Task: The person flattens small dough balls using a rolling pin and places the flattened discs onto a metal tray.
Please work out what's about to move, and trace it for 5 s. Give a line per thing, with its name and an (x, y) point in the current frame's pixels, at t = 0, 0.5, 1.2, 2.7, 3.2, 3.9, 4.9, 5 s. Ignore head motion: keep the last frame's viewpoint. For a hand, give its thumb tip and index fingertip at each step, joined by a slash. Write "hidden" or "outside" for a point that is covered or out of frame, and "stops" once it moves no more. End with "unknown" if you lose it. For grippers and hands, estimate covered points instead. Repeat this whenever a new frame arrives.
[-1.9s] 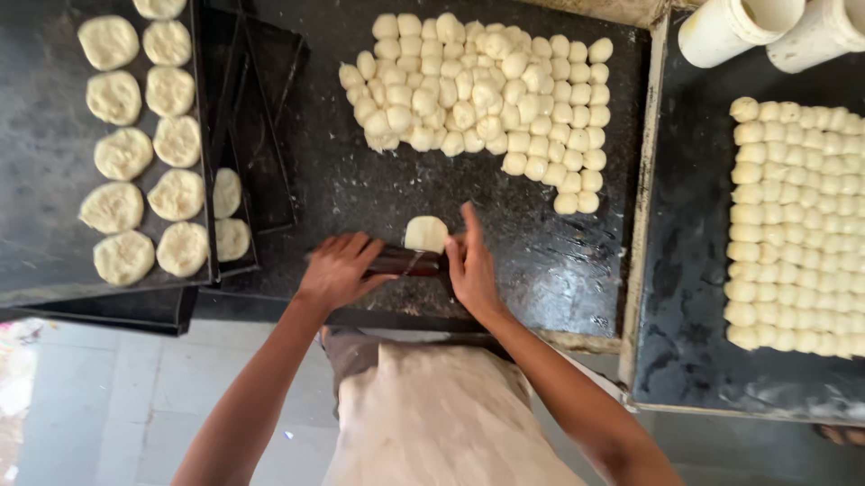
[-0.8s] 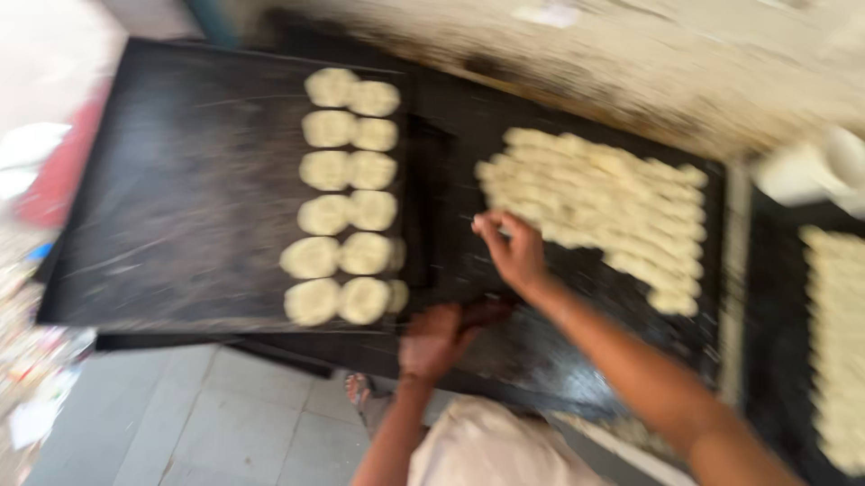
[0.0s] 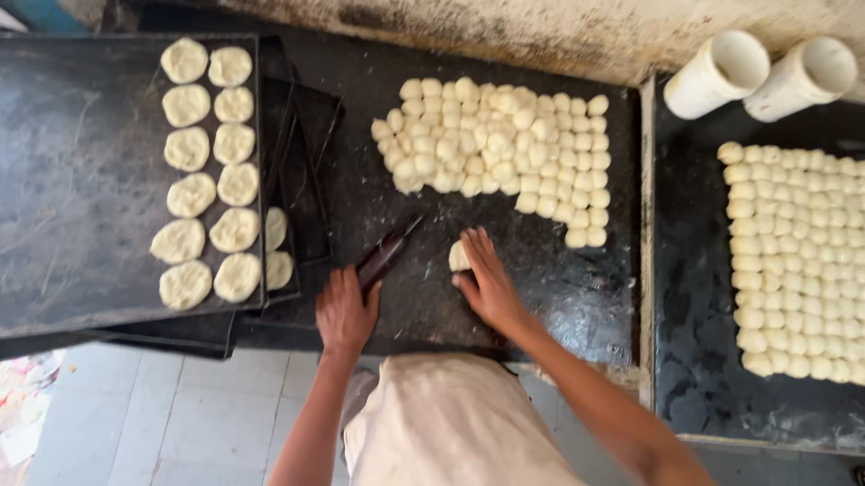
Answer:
dark wooden rolling pin: (378, 259) (377, 269) (423, 281) (399, 262) (381, 248) (421, 231) hidden hidden
small pale dough piece: (462, 255) (439, 267) (144, 280) stops
small pale dough piece: hidden hidden hidden (507, 158) (462, 221) (453, 244) (128, 223) (104, 233)
left hand: (377, 280)/(352, 267) (375, 295)/(350, 274) (422, 296)/(407, 264) (394, 278)/(366, 260) (380, 270)/(353, 258) (425, 254)/(395, 234) (389, 277)/(364, 252) (389, 272)/(371, 251)
right hand: (464, 277)/(463, 242) (424, 294)/(442, 247) (475, 250)/(477, 234) (499, 181)/(490, 162) (470, 233)/(462, 216) (477, 222)/(476, 209) (179, 227)/(157, 224) (135, 221)/(122, 239)

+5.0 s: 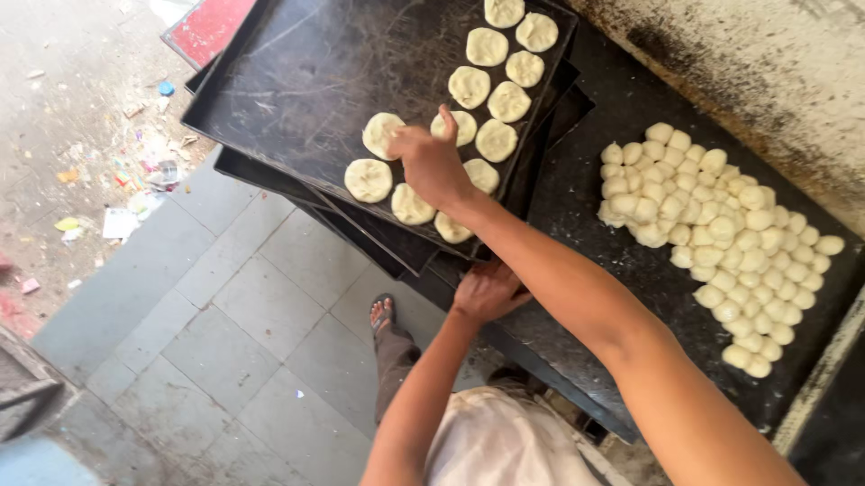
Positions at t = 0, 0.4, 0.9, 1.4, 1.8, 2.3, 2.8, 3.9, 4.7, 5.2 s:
dark wooden rolling pin: hidden hidden (588, 279) (598, 264) (595, 260) (598, 268) (602, 317) (566, 278) (587, 268) (587, 262)
small pale dough piece: (385, 135) (437, 146) stops
small pale dough piece: hidden hidden (759, 290) (682, 297) (655, 284) (640, 317) (455, 108) stops
small pale dough piece: hidden hidden hidden (747, 301) (747, 301) (747, 301) (747, 301) (747, 301) (670, 310) (655, 270)
left hand: (534, 291)/(528, 263) (512, 305)/(506, 287) (585, 294)/(569, 270) (582, 281)/(571, 256) (579, 278)/(568, 255) (595, 287)/(577, 252) (595, 330)/(591, 295) (546, 287)/(538, 266) (574, 286)/(561, 259) (569, 282)/(561, 252)
right hand: (409, 138)/(392, 147) (521, 253)/(524, 247) (742, 284)/(745, 284) (675, 312)/(673, 289) (650, 300)/(648, 275) (594, 325)/(634, 303) (653, 320)/(656, 306) (507, 192)/(507, 164) (664, 323)/(670, 303) (655, 281)/(651, 259)

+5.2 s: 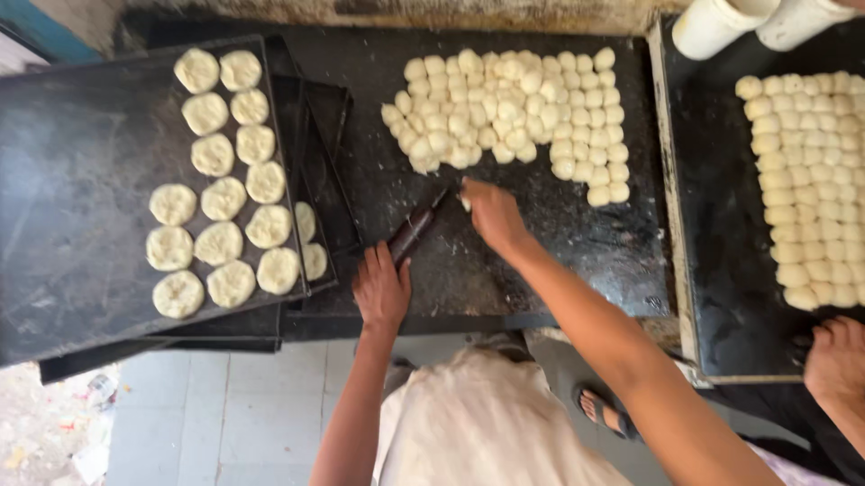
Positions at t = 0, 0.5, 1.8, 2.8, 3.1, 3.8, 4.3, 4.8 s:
dark wooden rolling pin: (407, 236) (409, 241) (407, 254) (419, 264) (427, 249) (421, 229) (454, 246) (411, 255)
small pale dough piece: (468, 200) hidden (459, 253) (172, 165) stops
small pale dough piece: hidden hidden hidden hidden (573, 167) (478, 229) (475, 236) (478, 245)
left hand: (405, 261)/(381, 244) (408, 265)/(383, 248) (409, 269)/(384, 259) (426, 275)/(402, 268) (431, 262)/(403, 253) (423, 252)/(396, 242) (459, 264)/(430, 239) (420, 274)/(394, 262)
right hand: (476, 208)/(463, 192) (479, 242)/(450, 226) (449, 253)/(443, 248) (421, 202)/(418, 191) (564, 183)/(563, 174) (474, 247)/(463, 207) (491, 200)/(486, 191) (474, 240)/(478, 227)

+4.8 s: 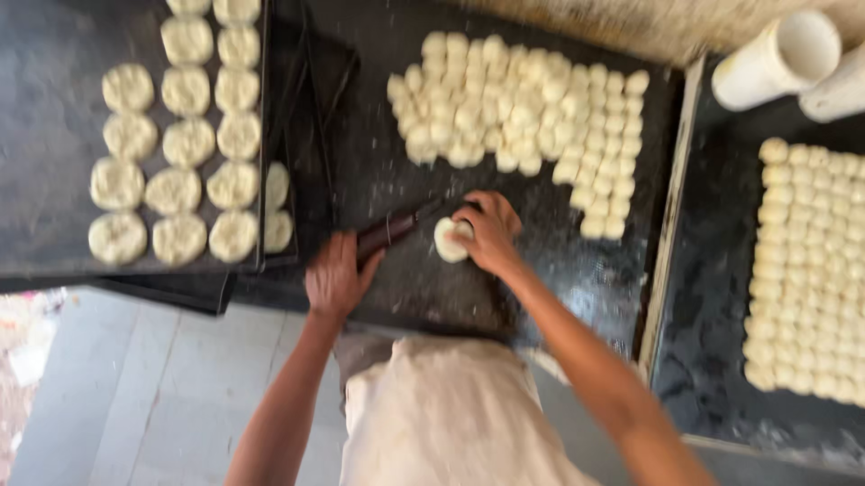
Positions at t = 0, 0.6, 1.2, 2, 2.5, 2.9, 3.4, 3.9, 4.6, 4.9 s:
dark wooden rolling pin: (380, 235) (348, 248) (373, 234) (377, 221) (380, 228) (448, 231) (391, 222) (358, 236) (382, 233) (385, 228)
small pale dough piece: (453, 239) (114, 28) (123, 36) stops
small pale dough piece: hidden hidden (454, 143) (462, 216) (448, 227) (460, 233) (460, 229) outside outside outside
small pale dough piece: hidden hidden hidden hidden hidden hidden hidden hidden (522, 127) (471, 244)
left hand: (386, 257)/(360, 239) (389, 256)/(370, 227) (375, 250)/(350, 227) (374, 241)/(347, 224) (378, 250)/(349, 227) (438, 251)/(415, 219) (391, 239)/(362, 224) (391, 250)/(365, 228) (381, 251)/(354, 230) (383, 245)/(355, 228)
right hand: (450, 233)/(457, 220) outside (449, 159)/(454, 135) (464, 245)/(466, 208) (431, 255)/(451, 202) (484, 203)/(482, 195) (459, 228)/(473, 219) outside (514, 155)/(504, 135) (481, 251)/(465, 228)

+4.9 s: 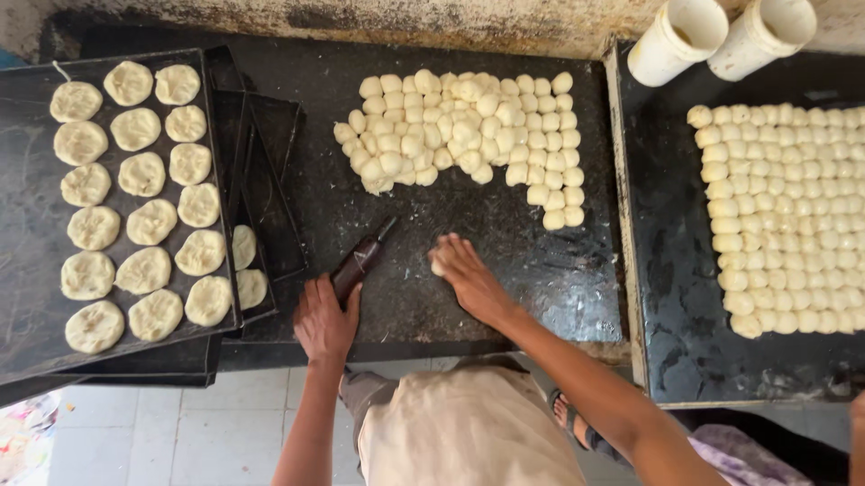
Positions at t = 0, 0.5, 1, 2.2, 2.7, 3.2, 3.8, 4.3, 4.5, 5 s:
dark wooden rolling pin: (354, 267) (352, 264) (397, 257) hidden (362, 269) (362, 269) (362, 269) (379, 251) (423, 250) (397, 269)
small pale dough piece: (441, 265) (422, 256) (22, 343) stops
small pale dough piece: hidden hidden hidden hidden (477, 172) (480, 232) (465, 203) (455, 254) stops
left hand: (357, 284)/(327, 273) (357, 288)/(328, 273) (400, 272)/(372, 249) (379, 276)/(361, 252) (410, 316)/(371, 269) (448, 315)/(415, 263) (408, 318)/(377, 259) (384, 263)/(355, 255) (423, 264)/(394, 245) (395, 287)/(367, 279)
right hand: (454, 269)/(433, 250) (421, 272)/(424, 229) (427, 215)/(424, 210) (5, 333)/outside (468, 194)/(474, 176) (485, 252)/(475, 221) (471, 210)/(463, 193) (422, 300)/(440, 255) (478, 220)/(477, 205) (465, 237)/(478, 219)

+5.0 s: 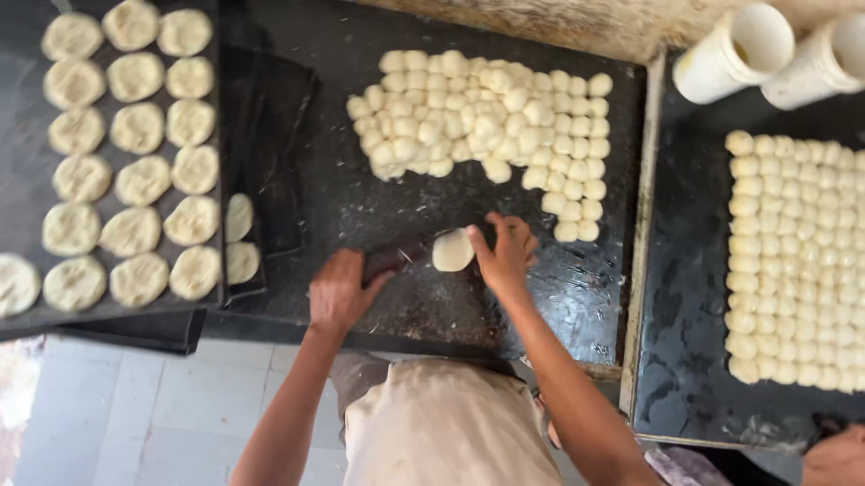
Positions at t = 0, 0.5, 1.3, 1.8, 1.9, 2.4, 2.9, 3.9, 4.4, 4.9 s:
dark wooden rolling pin: (393, 257) (380, 252) (360, 244) (373, 221) (373, 221) (376, 221) (409, 251) (381, 257) (367, 260) (368, 233)
small pale dough piece: (453, 250) (7, 212) (14, 212) stops
small pale dough piece: (497, 170) (497, 170) (497, 170) (456, 241) (451, 213) (437, 245) (15, 153) stops
small pale dough piece: hidden hidden hidden hidden hidden hidden hidden hidden (534, 255) (454, 243)
left hand: (389, 275)/(362, 262) (365, 254)/(343, 230) (361, 258)/(331, 239) (375, 241)/(347, 229) (374, 242)/(348, 231) (386, 241)/(354, 220) (415, 267)/(388, 240) (368, 253)/(356, 232) (371, 273)/(342, 249) (371, 249)/(340, 234)
right hand: (470, 235)/(487, 219) (20, 226)/(27, 215) (482, 190)/(484, 177) (461, 250)/(460, 219) (465, 222)/(449, 203) (405, 265)/(424, 232) (455, 222)/(453, 209) outside (531, 260)/(535, 242) (454, 255)/(454, 226)

